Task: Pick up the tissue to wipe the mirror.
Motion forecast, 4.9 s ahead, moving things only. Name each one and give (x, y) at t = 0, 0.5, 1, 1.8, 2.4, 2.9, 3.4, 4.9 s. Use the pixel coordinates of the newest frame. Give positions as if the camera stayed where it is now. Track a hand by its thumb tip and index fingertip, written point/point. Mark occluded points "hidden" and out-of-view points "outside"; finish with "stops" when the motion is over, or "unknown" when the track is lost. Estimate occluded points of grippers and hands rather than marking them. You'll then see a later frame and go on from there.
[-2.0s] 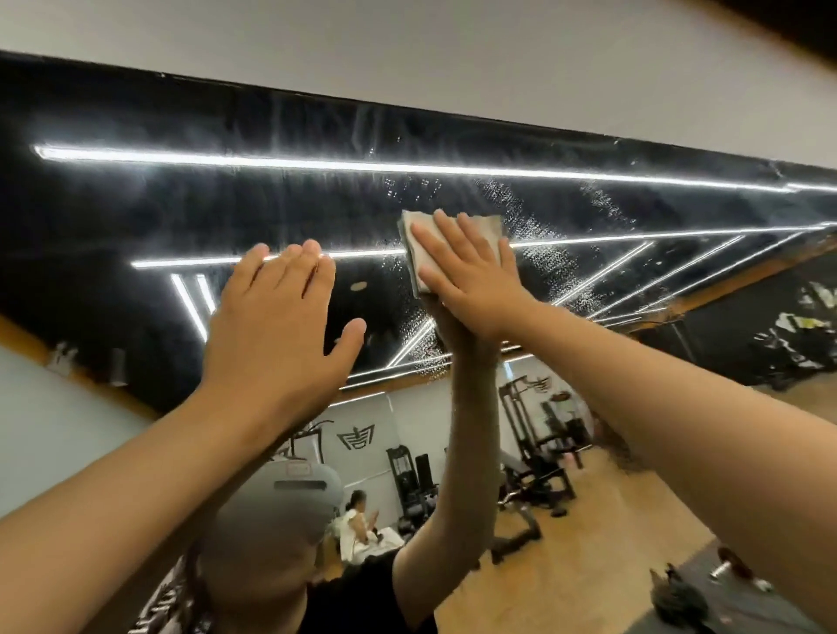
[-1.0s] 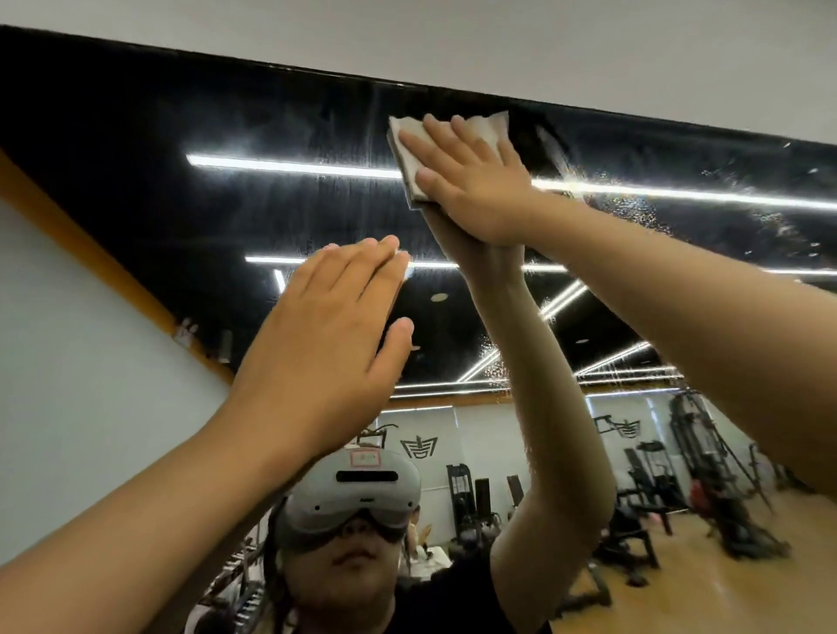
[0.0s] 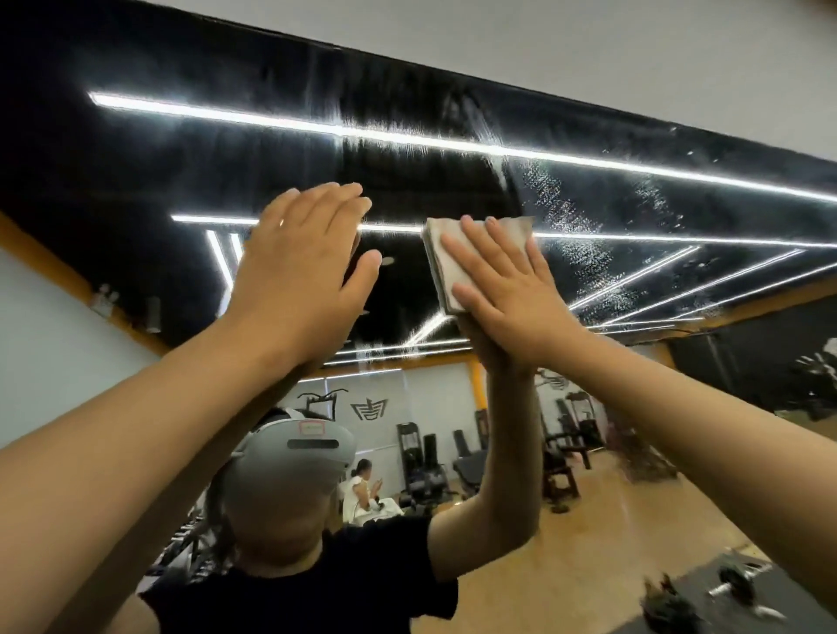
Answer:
folded white tissue: (480, 263) (475, 108) (567, 119) (661, 225) (613, 167) (600, 178) (607, 245) (617, 325)
left hand: (373, 248)/(361, 199) (484, 210)/(472, 161) (496, 226)/(468, 178) (495, 230)/(459, 189) (491, 229)/(454, 189) (494, 228)/(456, 186) (491, 222)/(458, 181) (537, 375)/(499, 316)
right hand: (458, 284)/(445, 232) (451, 111)/(440, 75) (551, 117)/(538, 87) (651, 235)/(630, 199) (589, 168)/(585, 134) (576, 184)/(568, 148) (593, 262)/(572, 219) (595, 349)/(581, 299)

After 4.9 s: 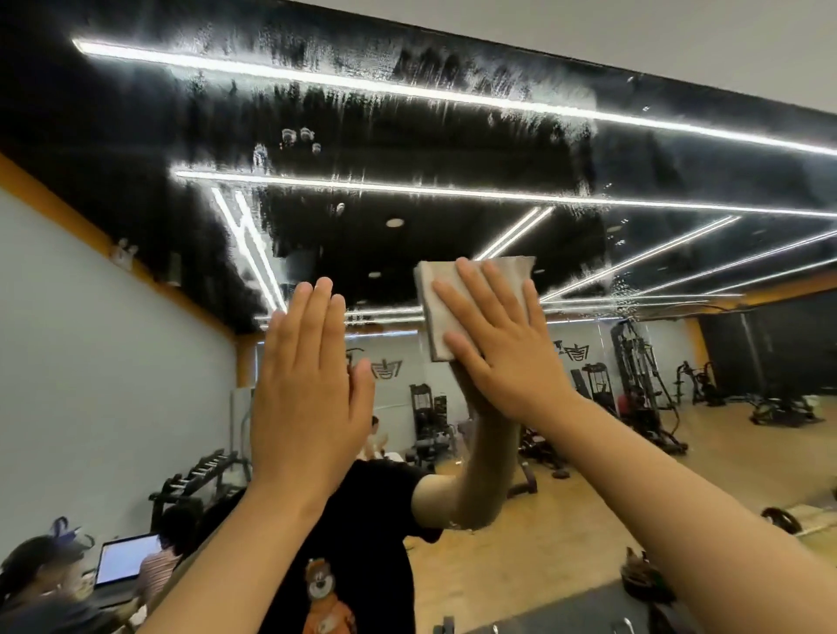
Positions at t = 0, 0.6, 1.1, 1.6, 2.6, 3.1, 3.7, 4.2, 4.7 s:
folded white tissue: (476, 307) (616, 333) (634, 466) (552, 291) (502, 333) (435, 527) (409, 293) (334, 572) (569, 484)
left hand: (360, 357)/(329, 293) (360, 361)/(339, 306) (362, 490)/(339, 418) (366, 498)/(327, 434) (365, 497)/(328, 429) (350, 493)/(334, 428) (280, 538)/(247, 455) (234, 581)/(197, 495) (341, 627)/(302, 539)
right hand: (450, 332)/(441, 277) (586, 353)/(584, 303) (604, 494)/(589, 434) (519, 306)/(518, 260) (477, 367)/(462, 314) (414, 589)/(383, 520) (363, 316)/(368, 263) outside/(277, 553) (545, 511)/(527, 451)

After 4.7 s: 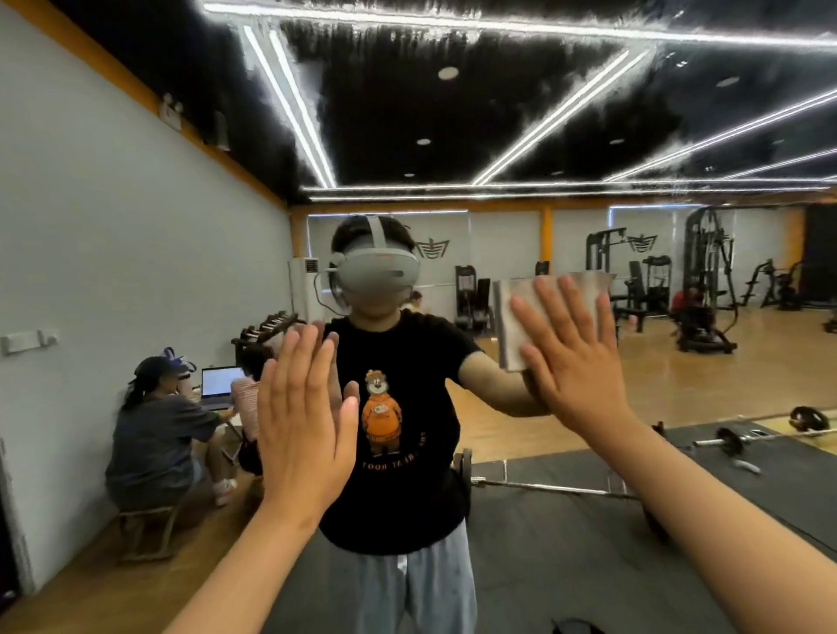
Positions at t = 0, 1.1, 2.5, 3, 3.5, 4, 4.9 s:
folded white tissue: (553, 320) (568, 470) (479, 330) (399, 469) (444, 509) (401, 334) (353, 479)
left hand: (347, 391)/(318, 331) (372, 398)/(340, 345) (373, 400)/(343, 344) (321, 478)/(291, 424) stops
right hand: (527, 341)/(520, 291) (545, 490)/(533, 447) (448, 358)/(439, 304) (377, 509)/(355, 462) (435, 535)/(409, 496) (369, 359)/(364, 305) (338, 512)/(316, 460)

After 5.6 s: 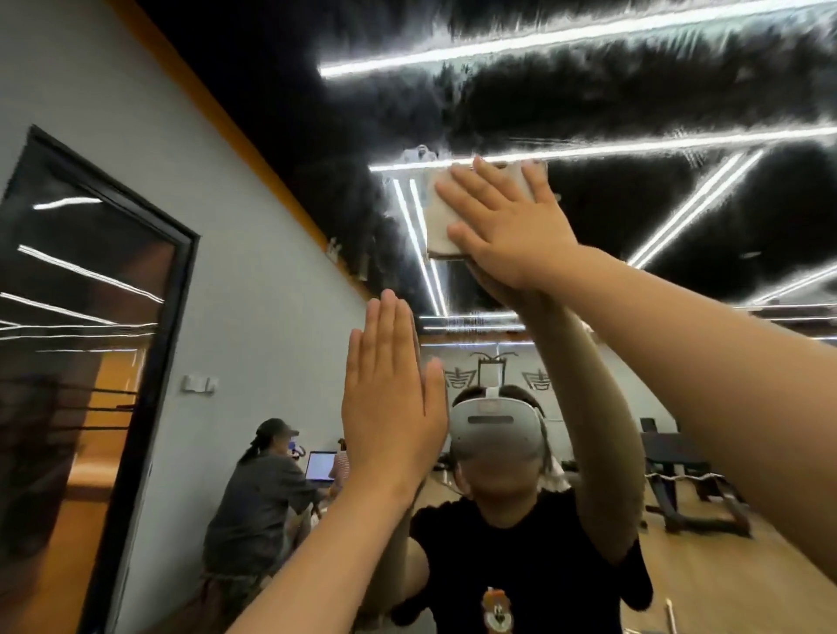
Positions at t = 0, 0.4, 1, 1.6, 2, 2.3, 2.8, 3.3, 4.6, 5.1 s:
folded white tissue: (481, 209) (466, 161) (520, 336) outside (564, 363) (521, 530) (663, 424) (716, 505) outside outside
left hand: (429, 354)/(395, 294) (423, 355)/(392, 295) (417, 353)/(395, 298) (472, 456)/(434, 380) (456, 500)/(418, 428) (443, 503)/(411, 431) (454, 502)/(412, 429) (458, 499)/(416, 427) (461, 522)/(417, 447) outside/(446, 626)
right hand: (454, 218)/(441, 173) (434, 164)/(439, 121) (487, 354)/(480, 307) outside (526, 381)/(520, 323) (490, 567)/(468, 488) (627, 445)/(600, 382) (675, 530)/(651, 447) outside outside

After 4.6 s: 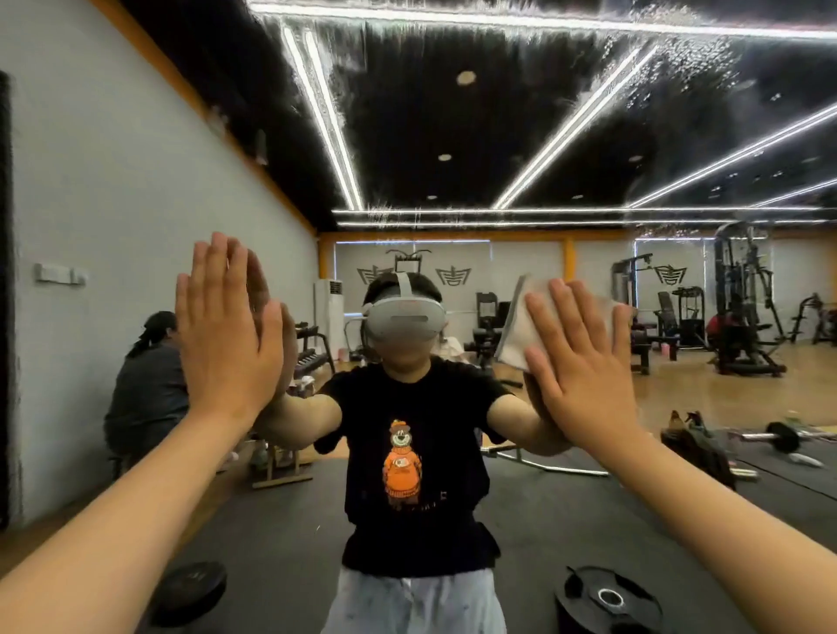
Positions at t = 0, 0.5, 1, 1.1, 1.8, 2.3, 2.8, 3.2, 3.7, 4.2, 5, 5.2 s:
folded white tissue: (560, 329) (550, 456) (355, 322) (285, 332) (328, 562) (458, 352) (493, 564) (567, 336) (579, 570) (408, 541) (241, 585) outside
left hand: (271, 297)/(231, 241) (286, 440)/(264, 373) (267, 437)/(236, 376) (248, 429)/(211, 373) (239, 429)/(196, 379) (242, 432)/(196, 379) (240, 434)/(198, 380) (243, 434)/(198, 379) (280, 563)/(239, 505) (283, 560)/(244, 503) (157, 587)/(126, 528) (187, 583)/(127, 528)
right hand: (535, 345)/(539, 292) (522, 469)/(510, 415) (324, 335)/(334, 279) (250, 354)/(248, 297) (308, 593)/(285, 539) (434, 362)/(436, 313) (477, 588)/(450, 537) (546, 350)/(549, 298) (548, 586)/(541, 530) (378, 563)/(373, 504) (218, 611)/(196, 559) outside

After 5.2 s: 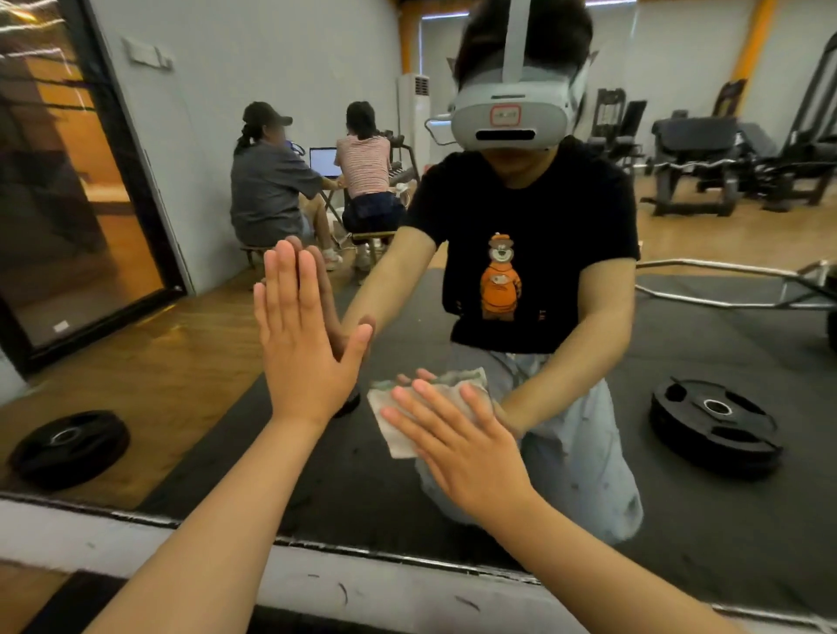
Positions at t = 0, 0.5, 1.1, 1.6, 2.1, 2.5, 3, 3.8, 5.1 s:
folded white tissue: (429, 412) (654, 200) (665, 453) outside (798, 475) (736, 451) (449, 407) (468, 503) (743, 370)
left hand: (360, 309)/(294, 248) (372, 324)/(302, 254) (508, 361)/(479, 290) (511, 363)/(480, 291) (507, 359)/(478, 292) (485, 370)/(458, 300) (364, 396)/(313, 349) (369, 399)/(315, 353) (504, 429)/(481, 351)
right hand: (426, 438)/(391, 398) (606, 215)/(604, 141) (643, 466)/(624, 425) (814, 297)/outside (743, 482)/(768, 438) (669, 456)/(723, 415) (423, 429)/(410, 384) (469, 520)/(438, 487) (698, 379)/(724, 323)

